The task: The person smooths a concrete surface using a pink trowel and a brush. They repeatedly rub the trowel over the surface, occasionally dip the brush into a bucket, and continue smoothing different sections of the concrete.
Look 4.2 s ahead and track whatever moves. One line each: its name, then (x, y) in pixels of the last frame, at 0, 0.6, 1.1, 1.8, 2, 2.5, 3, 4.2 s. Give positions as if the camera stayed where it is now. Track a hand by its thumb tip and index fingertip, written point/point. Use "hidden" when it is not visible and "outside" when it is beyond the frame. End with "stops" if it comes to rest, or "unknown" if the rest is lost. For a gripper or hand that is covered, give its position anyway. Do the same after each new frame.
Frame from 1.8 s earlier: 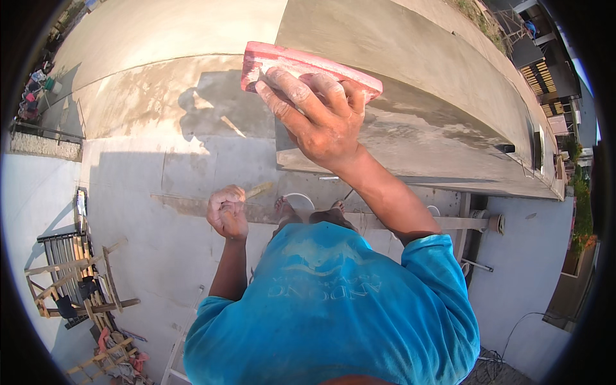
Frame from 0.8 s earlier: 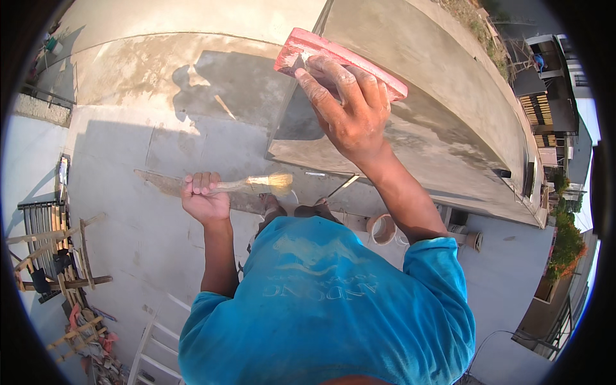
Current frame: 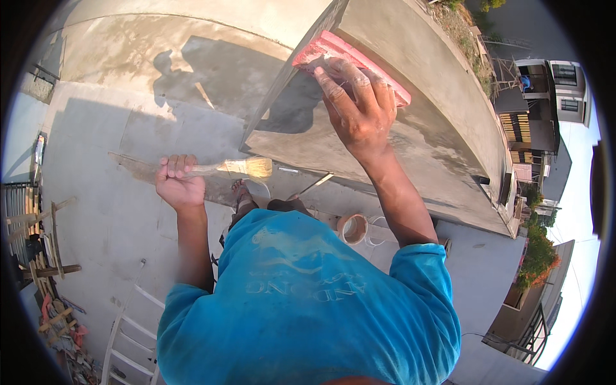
pink trowel: (352, 67) outside (361, 10) outside outside outside (388, 10) (378, 27)
wooden-handled brush: (223, 168) (245, 180) (223, 215) (216, 220) (215, 218) (212, 212) (213, 210) (217, 199)
left hand: (167, 162)/(164, 163) (184, 173)/(181, 173) (175, 220)/(174, 223) (171, 224)/(168, 223) (171, 225)/(167, 224) (169, 219)/(165, 218) (167, 212)/(163, 210) (170, 199)/(166, 196)
right hand: (335, 99)/(322, 78) outside (341, 11)/(332, 8) outside outside outside (383, 4)/outside (391, 24)/outside

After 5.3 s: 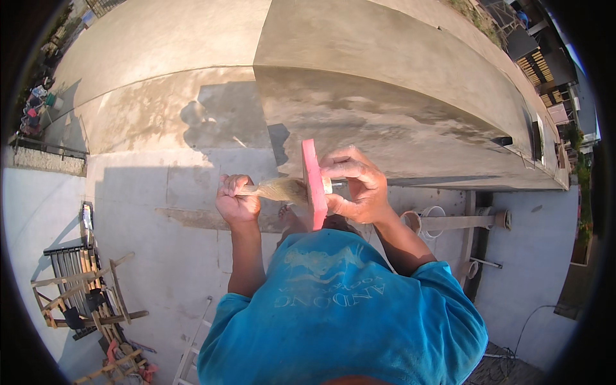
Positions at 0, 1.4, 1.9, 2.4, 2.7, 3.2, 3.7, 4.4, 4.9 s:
pink trowel: (315, 184) (351, 160) (423, 211) (409, 255) (387, 281) (386, 269) (398, 235) (405, 226) (405, 226)
wooden-handled brush: (269, 190) (235, 180) (296, 174) (362, 180) (379, 200) (410, 229) stops
left hand: (226, 183)/(220, 182) (213, 181)/(207, 172) (292, 167)/(296, 162) (384, 168)/(377, 167) (408, 192)/(396, 189) (402, 176)/(396, 175) (436, 140)/(428, 136) (432, 149)/(422, 151) (426, 157)/(416, 157)
right hand: (318, 197)/(322, 168) (344, 168)/(346, 151) (437, 206)/(433, 200) (417, 256)/(415, 252) (394, 283)/(391, 280) (392, 273)/(388, 271) (401, 235)/(394, 246) (524, 211)/(521, 212) (550, 156)/(552, 153)

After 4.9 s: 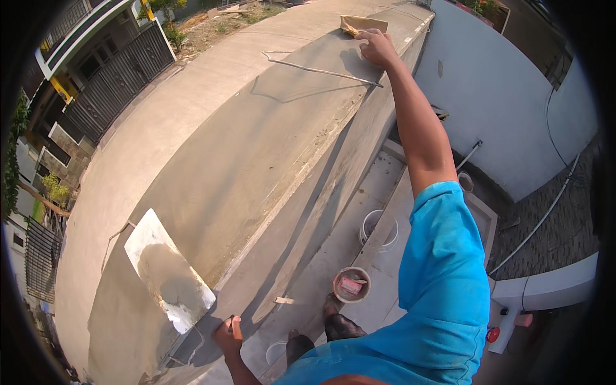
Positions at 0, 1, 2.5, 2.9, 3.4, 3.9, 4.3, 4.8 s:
folded brown paper pad: (364, 26) (467, 148) (234, 380) outside (114, 312) (98, 342) (92, 358) (95, 360)
left hand: (234, 320)/(234, 322) (239, 320)/(237, 318) outside/(207, 363) outside/(190, 378) outside outside outside outside
right hand: (360, 47)/(356, 39) (489, 159)/(490, 154) (238, 384)/(234, 363) outside (106, 316)/(103, 298) (100, 350)/(98, 336) (89, 364)/(85, 348) (101, 371)/(95, 354)

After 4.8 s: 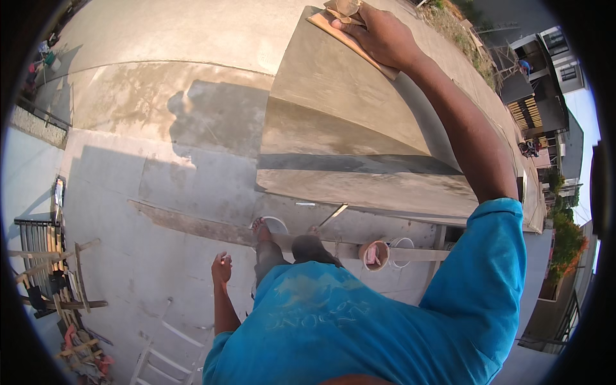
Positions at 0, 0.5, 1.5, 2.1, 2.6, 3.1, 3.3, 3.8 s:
folded brown paper pad: (350, 36) (343, 37) (319, 76) (304, 64) (376, 36) (311, 73) (326, 43) (353, 95)
right hand: (327, 42)/(348, 37) (324, 32)/(342, 25) (311, 71)/(328, 54) (293, 74)/(317, 57) (344, 34)/(370, 36) (298, 67)/(331, 59) (305, 52)/(336, 52) (345, 103)/(364, 91)

